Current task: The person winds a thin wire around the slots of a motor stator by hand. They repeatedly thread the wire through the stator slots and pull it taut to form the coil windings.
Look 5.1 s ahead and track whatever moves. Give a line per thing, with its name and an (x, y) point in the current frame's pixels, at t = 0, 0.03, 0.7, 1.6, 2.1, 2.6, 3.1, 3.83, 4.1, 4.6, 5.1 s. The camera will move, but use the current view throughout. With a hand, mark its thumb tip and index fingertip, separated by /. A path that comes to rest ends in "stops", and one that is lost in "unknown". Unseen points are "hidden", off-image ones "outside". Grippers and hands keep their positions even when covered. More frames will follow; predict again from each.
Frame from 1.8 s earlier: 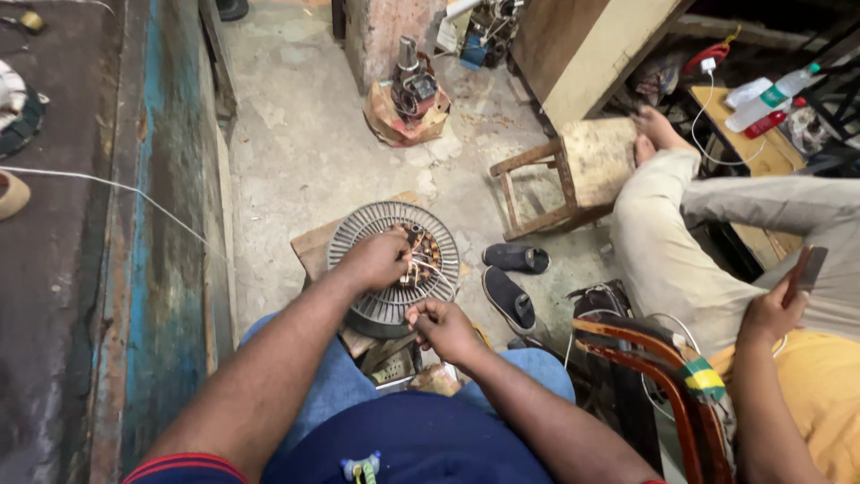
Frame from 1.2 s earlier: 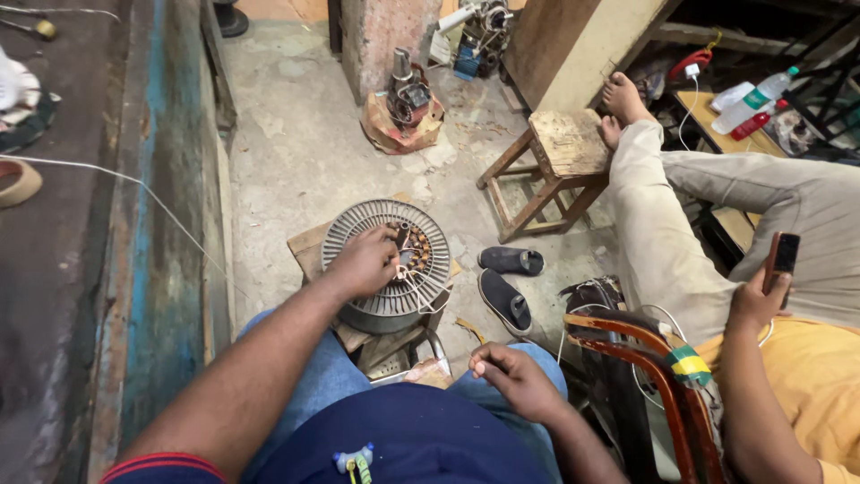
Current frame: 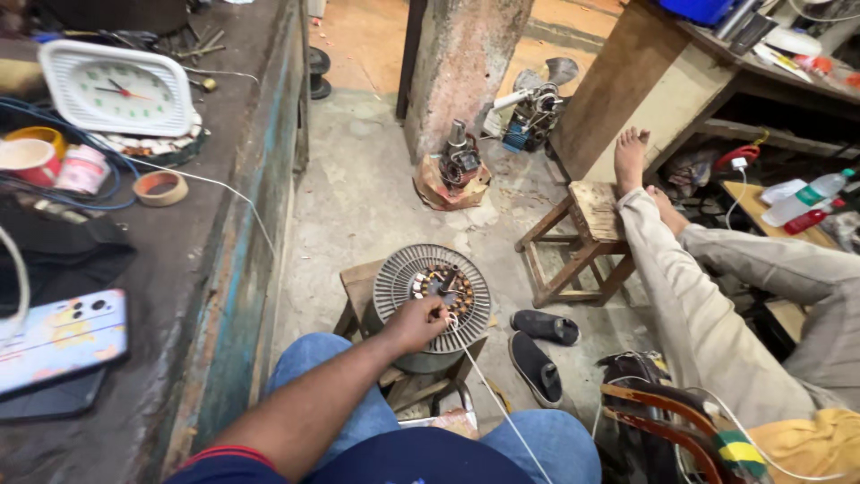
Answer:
thin white binding string: (492, 393) (492, 392) (473, 369) (541, 385) (519, 383) (526, 388) (531, 383) (530, 386) (530, 384) (513, 380) (460, 328)
left hand: (449, 321)/(443, 317) (449, 320)/(443, 317) (453, 316)/(445, 312) (459, 320)/(453, 319) (443, 316)/(457, 308) (444, 314)/(456, 302) (442, 315)/(459, 302) (446, 309)/(448, 303) (442, 309)/(445, 299) (442, 313)/(449, 301) (442, 313)/(452, 299)
right hand: (588, 479)/(588, 461) (589, 476)/(589, 457) (479, 404)/(493, 371) (647, 461)/(639, 462) (639, 453)/(624, 460) (644, 467)/(631, 475) (662, 474)/(643, 474) (656, 469)/(637, 462) (649, 470)/(632, 464) (559, 393)/(569, 369) (460, 337)/(467, 320)

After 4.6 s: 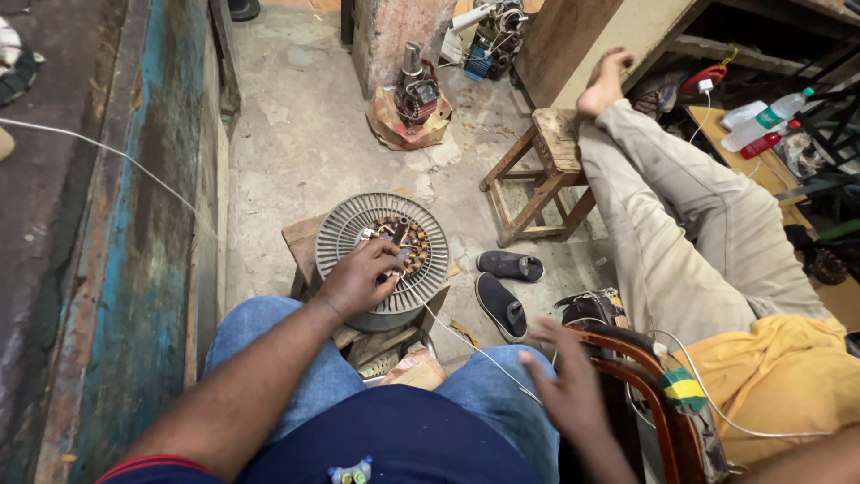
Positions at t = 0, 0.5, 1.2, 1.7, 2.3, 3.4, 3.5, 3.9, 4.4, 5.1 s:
thin white binding string: (473, 347) (415, 295) (409, 292) (404, 292) (406, 294) (401, 296) (400, 296) (401, 299) stops
right hand: (520, 358)/(531, 331) (415, 305)/(422, 285) (413, 298)/(415, 292) (407, 307)/(409, 300) (410, 312)/(407, 305) (406, 315)/(399, 312) stops

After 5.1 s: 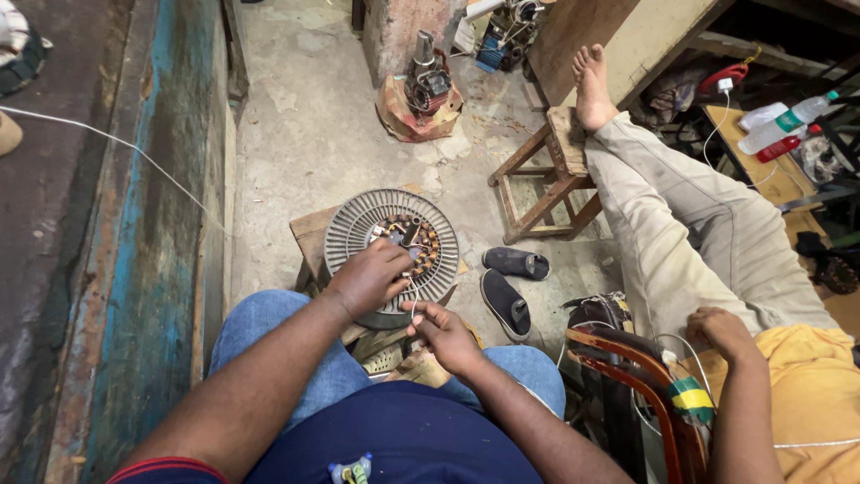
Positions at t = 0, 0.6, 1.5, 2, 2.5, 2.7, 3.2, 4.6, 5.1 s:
right hand: (414, 322)/(402, 311) (416, 314)/(408, 316) (422, 330)/(408, 327) (422, 328)/(412, 328) (420, 330)/(412, 333) (421, 331)/(412, 334) (421, 330)/(411, 331) (425, 327)/(412, 325) (428, 340)/(414, 334)

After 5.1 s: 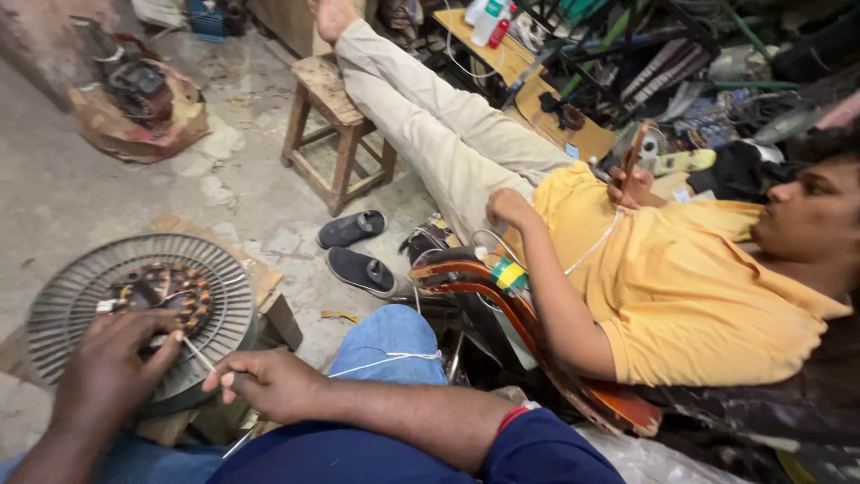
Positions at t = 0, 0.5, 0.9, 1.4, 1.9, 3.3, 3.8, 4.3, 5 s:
thin white binding string: (200, 356) (199, 358) (199, 350) (242, 267) (249, 249) (239, 426) (126, 409) (167, 416) (178, 391)
left hand: (178, 342)/(170, 324) (176, 349)/(167, 329) (177, 335)/(170, 332) (102, 220)/(98, 190) outside (137, 481)/(171, 453) (305, 373)/(312, 384) (316, 379)/(321, 401) (303, 394)/(287, 399)
right hand: (230, 381)/(212, 386) (222, 378)/(209, 386) (222, 376)/(209, 382) (365, 329)/(350, 322) (432, 294)/(421, 285) (479, 251)/(472, 253) (320, 329)/(300, 329) (356, 297)/(341, 293) (308, 359)/(308, 343)

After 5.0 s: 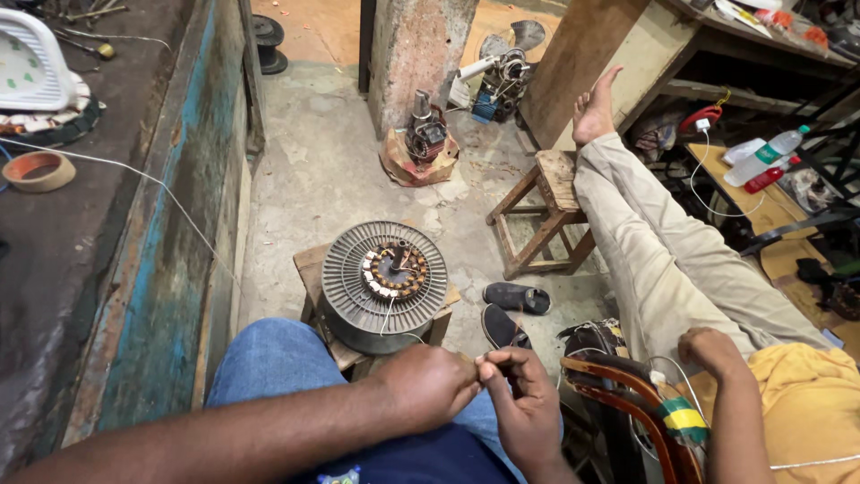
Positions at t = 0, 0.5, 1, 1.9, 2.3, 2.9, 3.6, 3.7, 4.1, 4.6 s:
thin white binding string: (400, 333) (472, 386) (486, 342) (450, 352) (420, 330) (407, 294) (404, 292) (405, 292) (399, 293) (396, 286)
left hand: (481, 393)/(463, 389) (474, 363)/(482, 353) (465, 349)/(461, 341) (441, 362)/(439, 358) (405, 315)/(383, 315) (396, 303)/(383, 307) (395, 304)/(383, 309) (396, 306)/(382, 311) (395, 307)/(384, 312) (389, 292)/(385, 300)
right hand: (488, 370)/(492, 358) (510, 390)/(504, 383) (516, 364)/(522, 354) (466, 361)/(468, 353) (461, 338)/(461, 333) (428, 286)/(429, 279) (427, 287)/(428, 280) (427, 287)/(427, 280) (428, 288)/(423, 279) (422, 277)/(415, 276)

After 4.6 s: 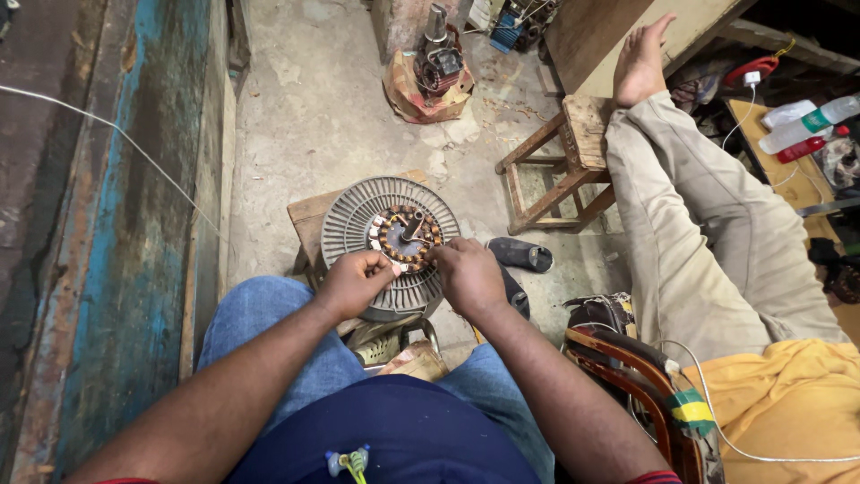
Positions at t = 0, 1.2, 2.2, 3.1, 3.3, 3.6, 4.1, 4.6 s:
thin white binding string: (407, 266) (411, 268) (413, 287) (428, 259) (428, 260) (425, 263) (441, 310) (514, 354)
left hand: (398, 271)/(392, 280) (402, 271)/(397, 277) (403, 282)/(406, 270) (411, 270)/(405, 260) (413, 272)/(406, 262) (415, 271)/(407, 261) stops
right hand: (439, 262)/(430, 258) (428, 269)/(427, 255) (418, 296)/(412, 292) (408, 303)/(416, 287) (401, 301)/(414, 291) (403, 306)/(410, 304) (554, 452)/(564, 445) (725, 349)/(730, 355)

